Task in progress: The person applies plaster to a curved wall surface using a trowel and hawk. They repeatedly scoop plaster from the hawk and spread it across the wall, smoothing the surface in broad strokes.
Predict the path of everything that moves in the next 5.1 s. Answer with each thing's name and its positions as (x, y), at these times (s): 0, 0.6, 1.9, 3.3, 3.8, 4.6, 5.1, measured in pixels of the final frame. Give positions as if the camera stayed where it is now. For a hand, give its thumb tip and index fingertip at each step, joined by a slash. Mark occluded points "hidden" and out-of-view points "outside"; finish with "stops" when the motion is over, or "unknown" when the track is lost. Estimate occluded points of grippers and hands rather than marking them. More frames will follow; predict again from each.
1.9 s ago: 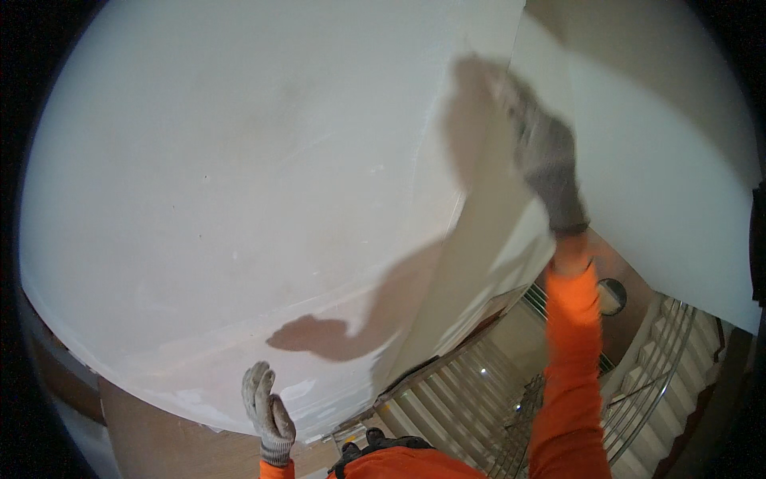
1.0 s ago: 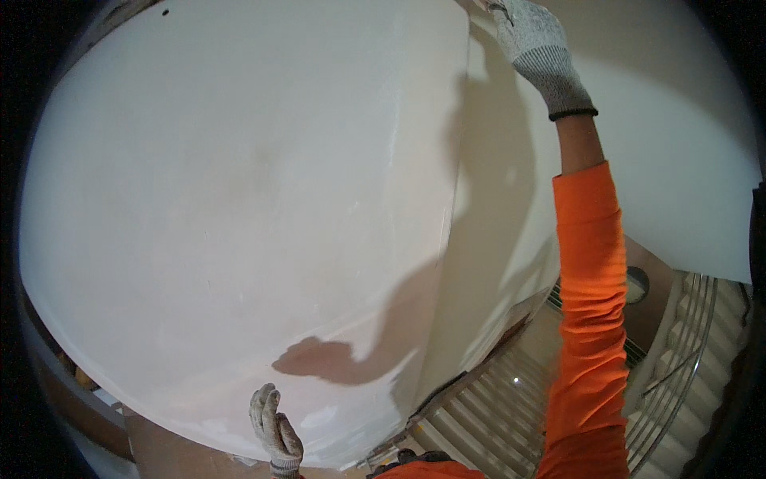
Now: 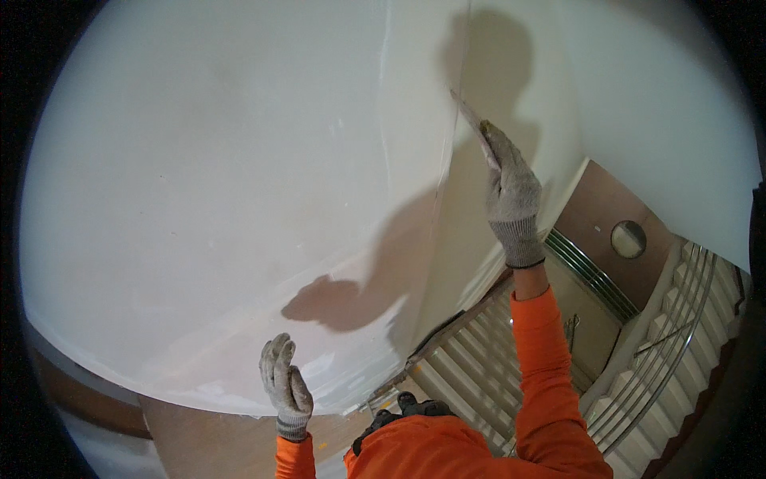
plaster-covered red scraper: (474, 125) (457, 245) (429, 208) (467, 251) (462, 220) (421, 197) (445, 248)
left hand: (292, 371)/(291, 346) (277, 359)/(273, 336) (215, 284)/(197, 258) (247, 261)/(235, 229) (253, 265)/(242, 230) (255, 267)/(244, 233) (259, 261)/(242, 226)
right hand: (491, 167)/(492, 140) (491, 259)/(479, 246) (419, 214)/(420, 201) (470, 274)/(470, 267) (455, 242)/(464, 235) (403, 220)/(415, 210) (439, 262)/(448, 262)

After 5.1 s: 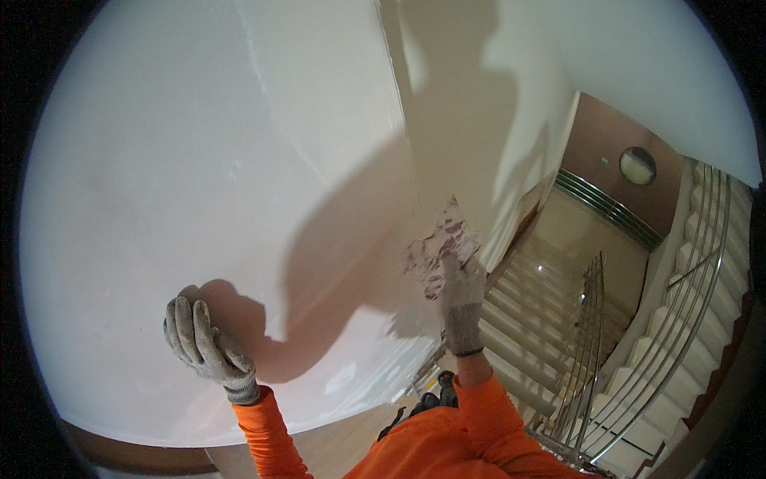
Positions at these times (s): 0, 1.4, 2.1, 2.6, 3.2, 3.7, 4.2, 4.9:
plaster-covered red scraper: (442, 249) (434, 266) (410, 181) (434, 159) (378, 233) (421, 280) (424, 248) (308, 291)
left hand: (225, 336)/(195, 302) (225, 348)/(201, 315) (221, 340)/(200, 304) (220, 338)/(198, 303) (198, 381)/(173, 353) (233, 318)/(191, 277) (214, 323)/(190, 277) (228, 315)/(192, 277)
right hand: (438, 269)/(450, 265) (444, 266)/(438, 268) (423, 156)/(410, 162) (453, 187)/(456, 158) (361, 274)/(378, 237) (420, 304)/(423, 293) (424, 251)/(423, 251) (322, 338)/(316, 291)

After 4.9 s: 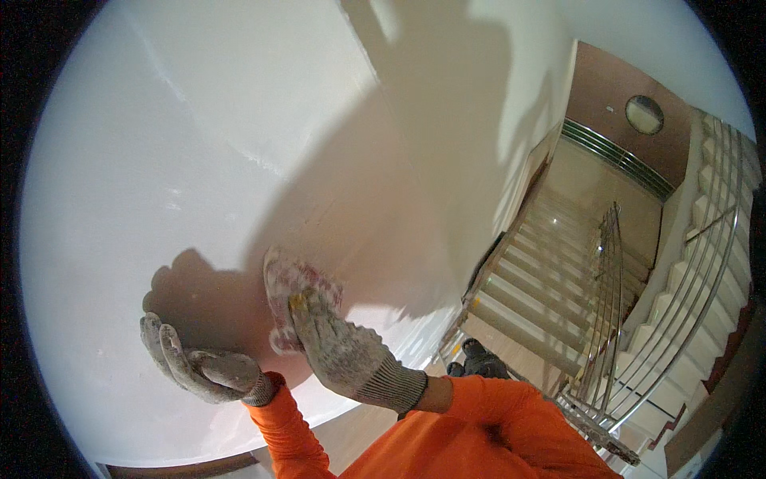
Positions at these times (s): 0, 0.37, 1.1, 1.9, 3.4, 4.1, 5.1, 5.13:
plaster-covered red scraper: (297, 296) (431, 176) (367, 270) (445, 236) (244, 314) (435, 224) (368, 319) (387, 303)
left hand: (209, 346)/(167, 314) (213, 345)/(166, 319) (139, 376)/(107, 343) (323, 278)/(333, 237) (162, 412)/(133, 393) (228, 408)/(200, 388) (242, 399)/(202, 371) (242, 400)/(202, 371)
right hand: (320, 343)/(304, 296) (421, 210)/(435, 173) (373, 320)/(376, 304) (448, 269)/(455, 257) (282, 383)/(258, 345) (468, 231)/(461, 233) (383, 344)/(380, 316) (402, 332)/(402, 308)

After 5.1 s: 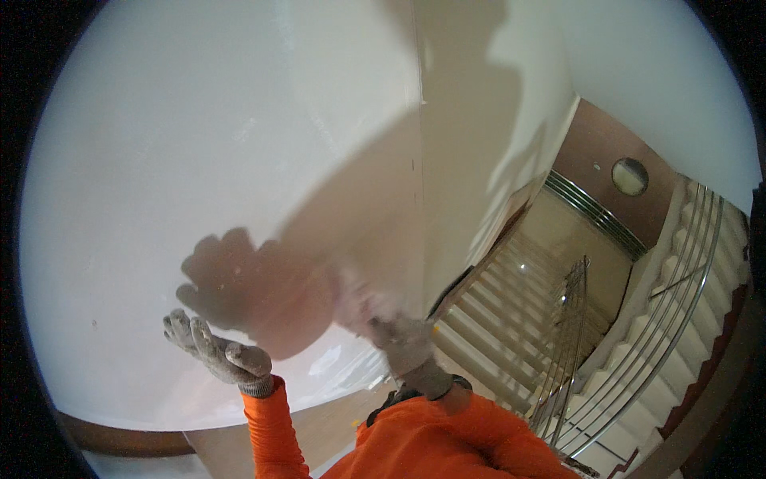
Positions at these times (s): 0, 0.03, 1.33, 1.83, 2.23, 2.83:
plaster-covered red scraper: (361, 302) (382, 289) (388, 76) (358, 226) (306, 269) (273, 317)
left hand: (229, 351)/(192, 311) (230, 352)/(193, 311) (294, 390)/(275, 359) (322, 394)/(314, 371) (356, 376)/(351, 357) (353, 390)/(349, 375)
right hand: (372, 328)/(373, 301) (391, 319)/(395, 297) (455, 125)/(437, 92) (353, 248)/(364, 252) (336, 297)/(321, 272) (288, 362)/(282, 348)

